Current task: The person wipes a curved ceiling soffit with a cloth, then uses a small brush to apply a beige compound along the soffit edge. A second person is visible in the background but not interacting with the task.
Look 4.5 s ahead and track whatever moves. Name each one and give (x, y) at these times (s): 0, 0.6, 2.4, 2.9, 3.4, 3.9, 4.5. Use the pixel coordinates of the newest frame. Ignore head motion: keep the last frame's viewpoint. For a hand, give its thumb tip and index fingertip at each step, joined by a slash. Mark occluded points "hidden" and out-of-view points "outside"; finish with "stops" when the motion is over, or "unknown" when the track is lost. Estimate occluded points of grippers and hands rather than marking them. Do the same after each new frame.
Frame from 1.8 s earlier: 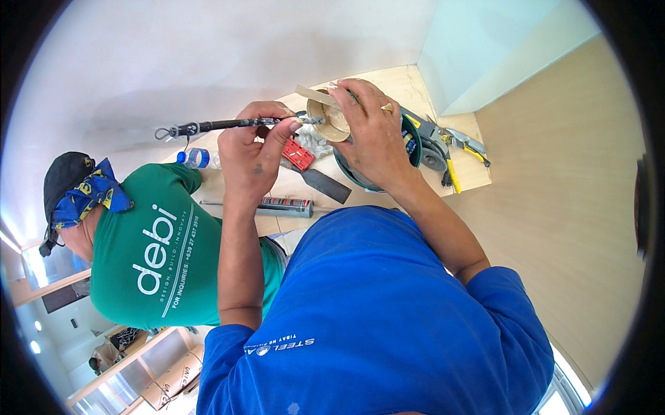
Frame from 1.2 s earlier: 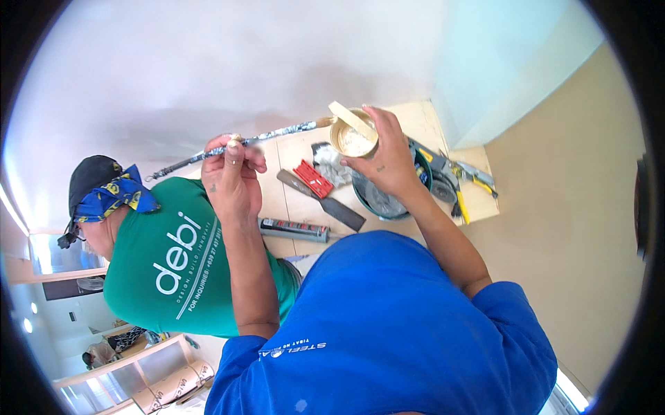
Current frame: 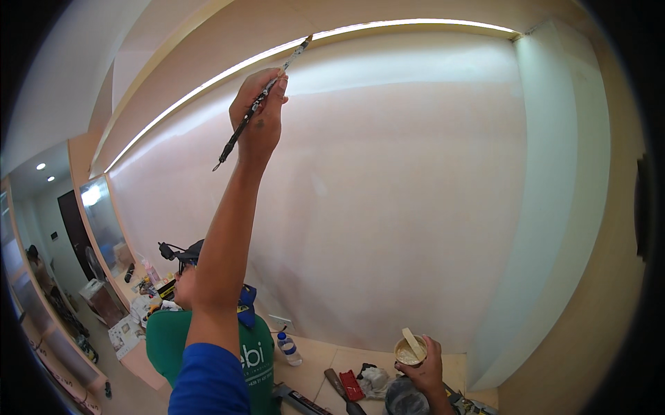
small paintbrush with black handle: (265, 95) (275, 82) (271, 78) (276, 75) stops
left hand: (283, 81)/(282, 72) (291, 71)/(291, 62) (292, 66)/(291, 59) (299, 64)/(296, 57) (295, 66)/(294, 58) (299, 67)/(296, 60) (301, 68)/(298, 61)

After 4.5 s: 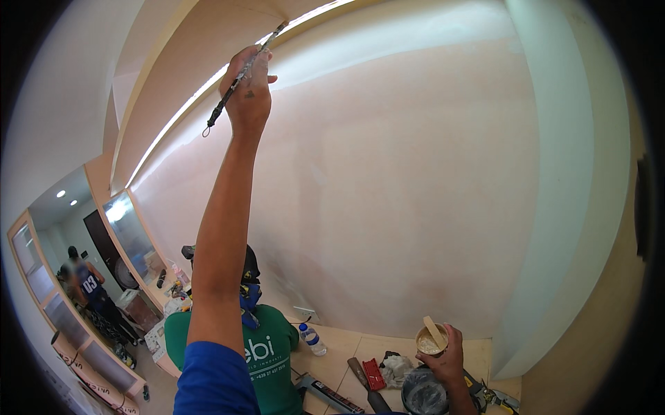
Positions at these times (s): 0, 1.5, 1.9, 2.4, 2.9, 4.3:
small paintbrush with black handle: (244, 70) (235, 77) (233, 78) (239, 71) (236, 77) (229, 78)
left hand: (264, 55)/(262, 48) (255, 62)/(255, 54) (249, 61)/(248, 53) (257, 55)/(254, 48) (255, 60)/(252, 52) (247, 61)/(245, 53)

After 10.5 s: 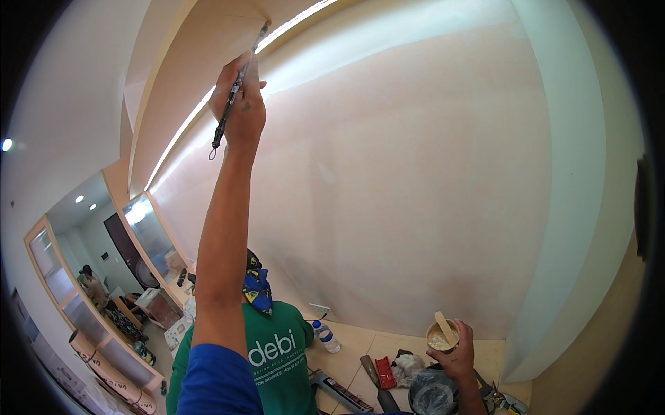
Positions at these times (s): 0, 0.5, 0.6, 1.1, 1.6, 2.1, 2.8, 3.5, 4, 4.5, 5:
small paintbrush with black handle: (238, 81) (234, 80) (235, 80) (236, 81) (242, 83) (226, 85) (242, 83) (234, 80) (251, 80) stops
left hand: (257, 64)/(254, 55) (249, 64)/(248, 54) (250, 62)/(249, 52) (252, 64)/(251, 56) (257, 66)/(255, 57) (241, 66)/(238, 59) (256, 67)/(254, 60) (250, 63)/(247, 56) (265, 64)/(263, 57) stops

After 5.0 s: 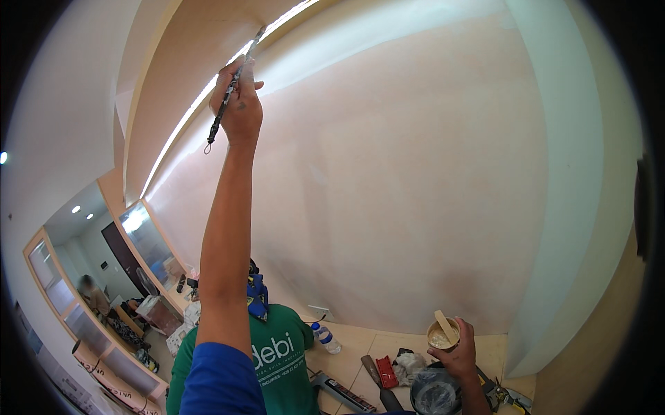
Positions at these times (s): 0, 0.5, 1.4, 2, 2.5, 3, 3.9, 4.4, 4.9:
small paintbrush with black handle: (234, 81) (235, 82) (224, 88) (225, 85) (235, 85) (237, 85) (232, 84) (218, 82) (217, 84)
left hand: (247, 66)/(245, 58) (250, 64)/(249, 59) (237, 71)/(235, 63) (237, 70)/(236, 61) (250, 68)/(248, 61) (253, 67)/(251, 62) (248, 68)/(245, 61) (234, 65)/(230, 58) (233, 66)/(229, 59)

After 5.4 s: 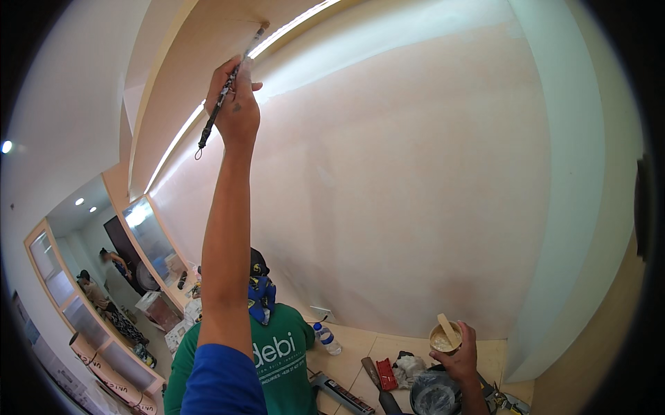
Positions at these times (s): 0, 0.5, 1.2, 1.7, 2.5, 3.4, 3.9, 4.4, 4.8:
small paintbrush with black handle: (229, 84) (226, 87) (226, 85) (219, 89) (220, 86) (216, 92) (219, 92) (226, 92) (225, 96)
left hand: (244, 66)/(242, 58) (241, 71)/(238, 62) (240, 68)/(238, 60) (235, 69)/(231, 65) (234, 63)/(231, 62) (227, 68)/(222, 64) (227, 69)/(222, 65) (233, 70)/(230, 64) (234, 73)/(229, 66)

